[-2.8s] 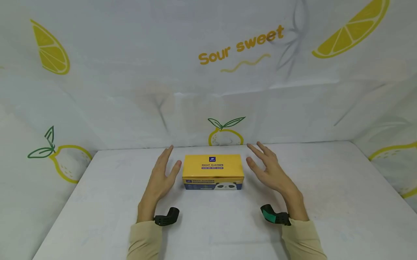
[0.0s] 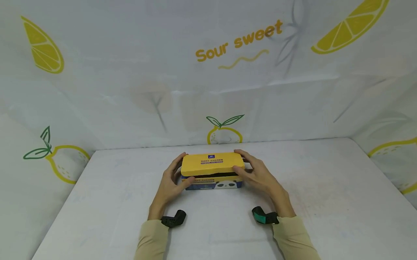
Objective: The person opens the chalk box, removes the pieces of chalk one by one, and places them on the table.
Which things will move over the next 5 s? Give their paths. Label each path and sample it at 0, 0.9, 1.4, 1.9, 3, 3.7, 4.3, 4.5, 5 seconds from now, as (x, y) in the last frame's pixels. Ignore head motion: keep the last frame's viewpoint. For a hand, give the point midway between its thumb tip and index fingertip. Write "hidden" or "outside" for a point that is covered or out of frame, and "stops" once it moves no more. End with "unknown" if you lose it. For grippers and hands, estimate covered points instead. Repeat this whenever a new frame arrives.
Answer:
left hand: (194, 166) (184, 162) (186, 158) (192, 159) (196, 165) (199, 161) (205, 161) (200, 160) (178, 168)
right hand: (238, 160) (247, 157) (243, 153) (241, 152) (237, 162) stops

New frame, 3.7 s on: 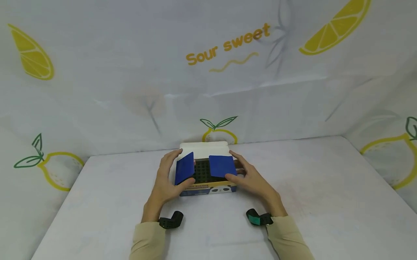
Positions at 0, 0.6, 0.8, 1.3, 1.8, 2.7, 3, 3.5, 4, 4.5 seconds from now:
left hand: (194, 163) (200, 163) (194, 163) (172, 171) (183, 173) (186, 171) stops
right hand: (232, 164) (232, 163) (232, 163) (232, 164) (233, 164) (233, 162) (233, 162) (229, 160) (215, 159) (242, 154)

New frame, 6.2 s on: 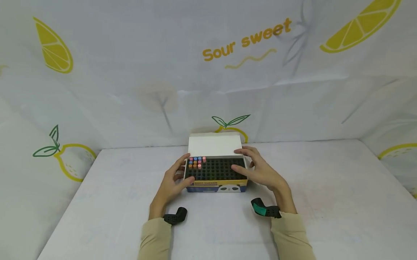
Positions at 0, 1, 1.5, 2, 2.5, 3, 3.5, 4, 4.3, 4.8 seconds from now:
light pink chalk stick: (205, 158) (205, 158) (205, 158) (204, 159) (202, 155) (202, 154) (211, 158) (241, 183) (251, 202) (257, 212)
right hand: (238, 162) (213, 144) (207, 159) (208, 160) (205, 152) (205, 149) (216, 151) (247, 174) (256, 191) (260, 202)

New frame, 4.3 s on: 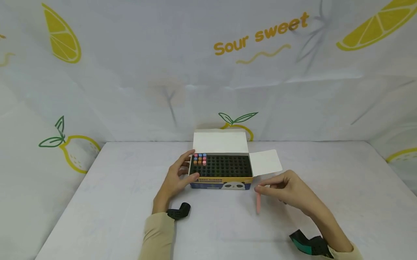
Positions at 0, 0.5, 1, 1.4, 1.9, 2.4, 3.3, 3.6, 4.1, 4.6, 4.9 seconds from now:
light pink chalk stick: (258, 201) (263, 212) (264, 211) (263, 210) (264, 210) (261, 205) stops
right hand: (262, 190) (265, 201) (265, 201) (264, 200) (263, 199) (257, 189) (230, 165) (218, 158) (207, 163) stops

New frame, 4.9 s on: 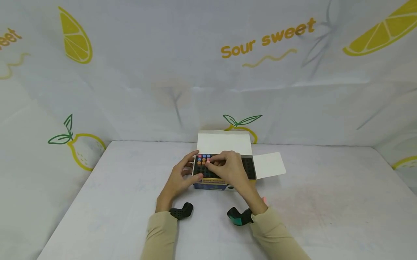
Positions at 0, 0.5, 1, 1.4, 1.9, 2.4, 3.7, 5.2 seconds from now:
light pink chalk stick: (208, 162) (208, 159) (208, 158) (211, 158) (229, 173) (261, 196) (276, 208) (276, 211)
right hand: (212, 164) (210, 157) (210, 153) (214, 151) (233, 165) (263, 188) (277, 202) (275, 202)

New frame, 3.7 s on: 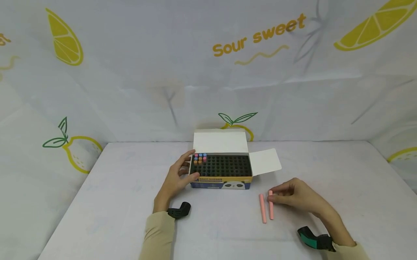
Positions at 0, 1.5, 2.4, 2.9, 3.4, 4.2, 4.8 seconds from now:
light pink chalk stick: (271, 205) (269, 208) (261, 202) stops
right hand: (274, 199) (272, 198) (251, 179) (226, 160) (210, 153) (209, 161) (208, 156)

